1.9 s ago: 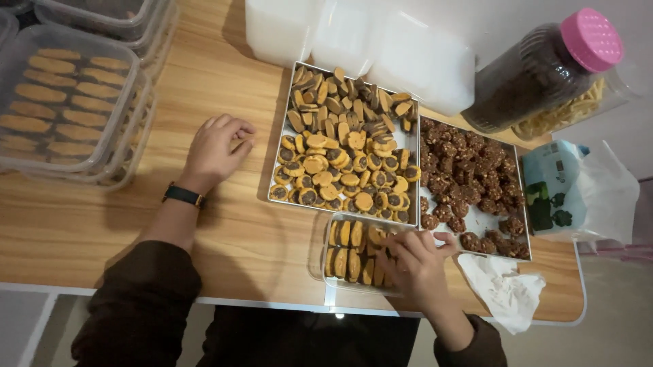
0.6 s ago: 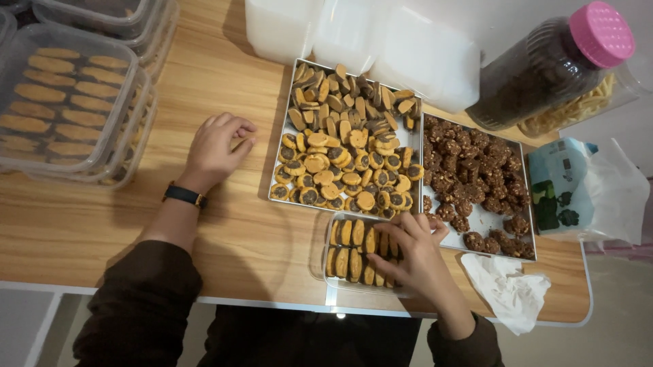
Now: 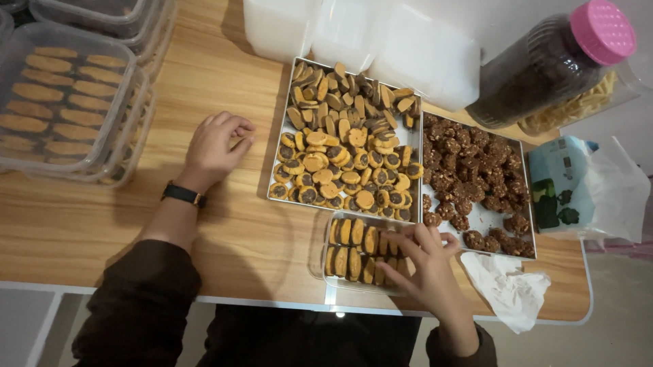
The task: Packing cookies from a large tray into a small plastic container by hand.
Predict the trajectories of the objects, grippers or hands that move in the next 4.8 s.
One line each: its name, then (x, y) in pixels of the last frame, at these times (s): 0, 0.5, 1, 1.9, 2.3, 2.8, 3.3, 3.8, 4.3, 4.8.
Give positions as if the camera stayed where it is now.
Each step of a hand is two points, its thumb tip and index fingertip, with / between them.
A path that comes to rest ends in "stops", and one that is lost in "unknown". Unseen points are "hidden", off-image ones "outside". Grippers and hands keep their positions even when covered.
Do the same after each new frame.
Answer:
oblong chocolate-edged cookie: hidden hidden hidden hidden hidden hidden hidden hidden (347, 113) (348, 97)
right hand: (377, 266)/(382, 237) (363, 287)/(362, 256) (352, 282)/(354, 246) (348, 282)/(358, 252) (372, 275)/(382, 253) (349, 280)/(354, 260) (350, 279)/(352, 260) (382, 214)/(385, 205) (341, 115)/(349, 112) (353, 101)/(363, 101)

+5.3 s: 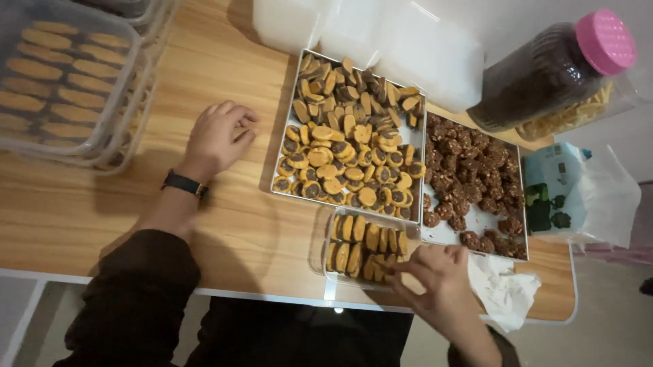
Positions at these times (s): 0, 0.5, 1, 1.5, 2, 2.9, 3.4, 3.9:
oblong chocolate-edged cookie: (391, 274) (380, 265) (391, 267) stops
right hand: (391, 281)/(395, 268) (374, 276)/(381, 275) (405, 259)/(405, 246) (390, 234)/(390, 225) (386, 227)/(382, 223) (379, 271)/(369, 262) (377, 269)/(369, 258) (377, 265)/(370, 259)

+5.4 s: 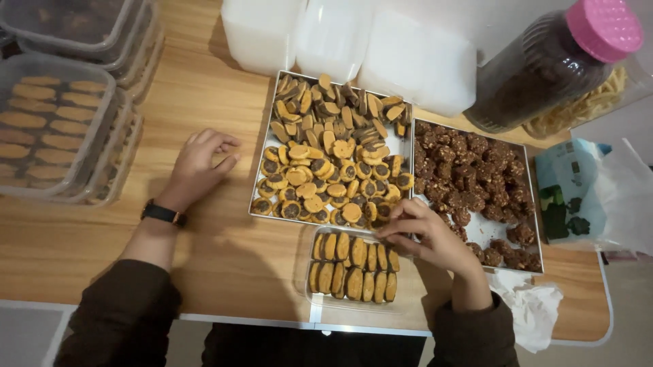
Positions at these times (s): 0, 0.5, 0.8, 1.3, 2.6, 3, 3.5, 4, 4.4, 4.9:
oblong chocolate-edged cookie: hidden hidden hidden hidden (329, 112) (367, 236) (374, 258) (370, 266) (370, 259) (367, 258)
right hand: (386, 238)/(381, 237) (385, 235)/(379, 231) (385, 236)/(379, 232) (385, 236)/(378, 231) (333, 116)/(339, 105) (371, 243)/(379, 227) (370, 276)/(391, 263) (366, 286)/(378, 251) (371, 277)/(379, 244) (365, 275)/(369, 240)

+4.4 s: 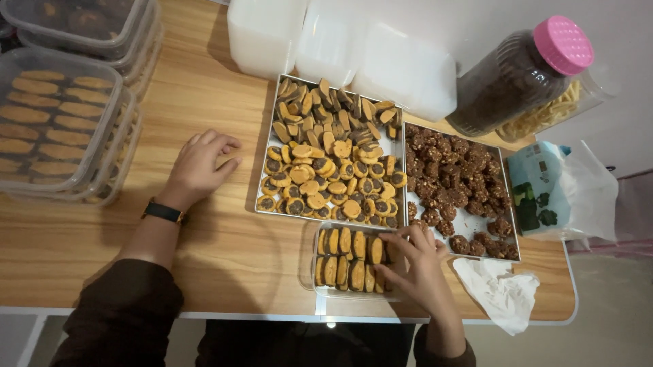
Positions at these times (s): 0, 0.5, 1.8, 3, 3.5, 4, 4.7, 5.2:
left hand: (237, 159)/(239, 148) (235, 160)/(239, 149) (237, 160)/(240, 148) (222, 136)/(222, 122) (191, 159)/(160, 106) (176, 161)/(167, 122) (193, 154)/(173, 122) (213, 152)/(200, 128)
right hand: (375, 268)/(381, 237) (370, 266)/(372, 234) (475, 263)/(485, 254) unknown

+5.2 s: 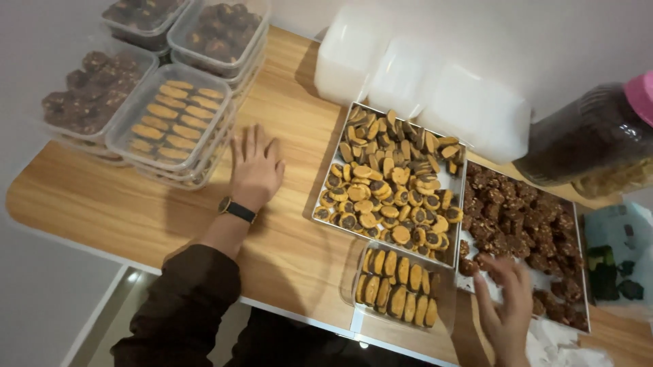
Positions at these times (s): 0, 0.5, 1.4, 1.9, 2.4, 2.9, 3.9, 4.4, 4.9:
oblong chocolate-edged cookie: hidden hidden (416, 149) (435, 252) (408, 299) (404, 304) stops
left hand: (282, 161)/(275, 139) (288, 160)/(291, 142) (291, 152)/(297, 133) (285, 152)/(287, 134) (286, 151)/(288, 140) (286, 154)/(289, 143) stops
right hand: (478, 273)/(481, 255) (443, 149)/(438, 140) (426, 151)/(429, 142) (447, 262)/(451, 252) (410, 314)/(420, 312) (406, 325)/(412, 300) (403, 327)/(408, 294) (425, 315)/(434, 286) (417, 311)/(423, 275)

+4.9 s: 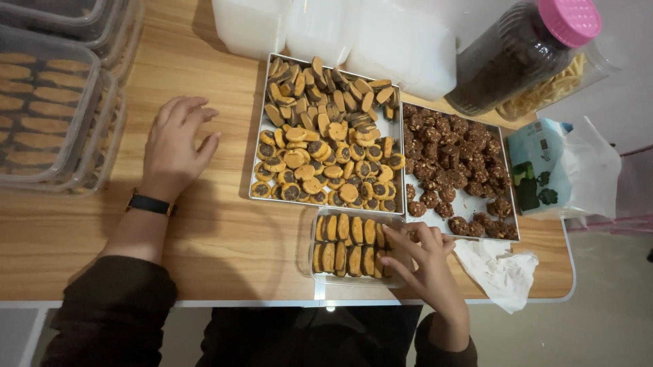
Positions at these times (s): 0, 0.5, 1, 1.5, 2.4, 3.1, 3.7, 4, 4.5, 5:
oblong chocolate-edged cookie: hidden hidden hidden hidden hidden (382, 96) (396, 226) (390, 229) (388, 235) (389, 235)
right hand: (382, 262)/(383, 227) (368, 264)/(368, 229) (373, 260)/(373, 225) (397, 141)/(394, 132) (371, 84)/(373, 81) (381, 112)/(390, 103) (404, 237)/(409, 228) (394, 240)/(399, 234) (394, 249)/(397, 247) (389, 255)/(389, 221)

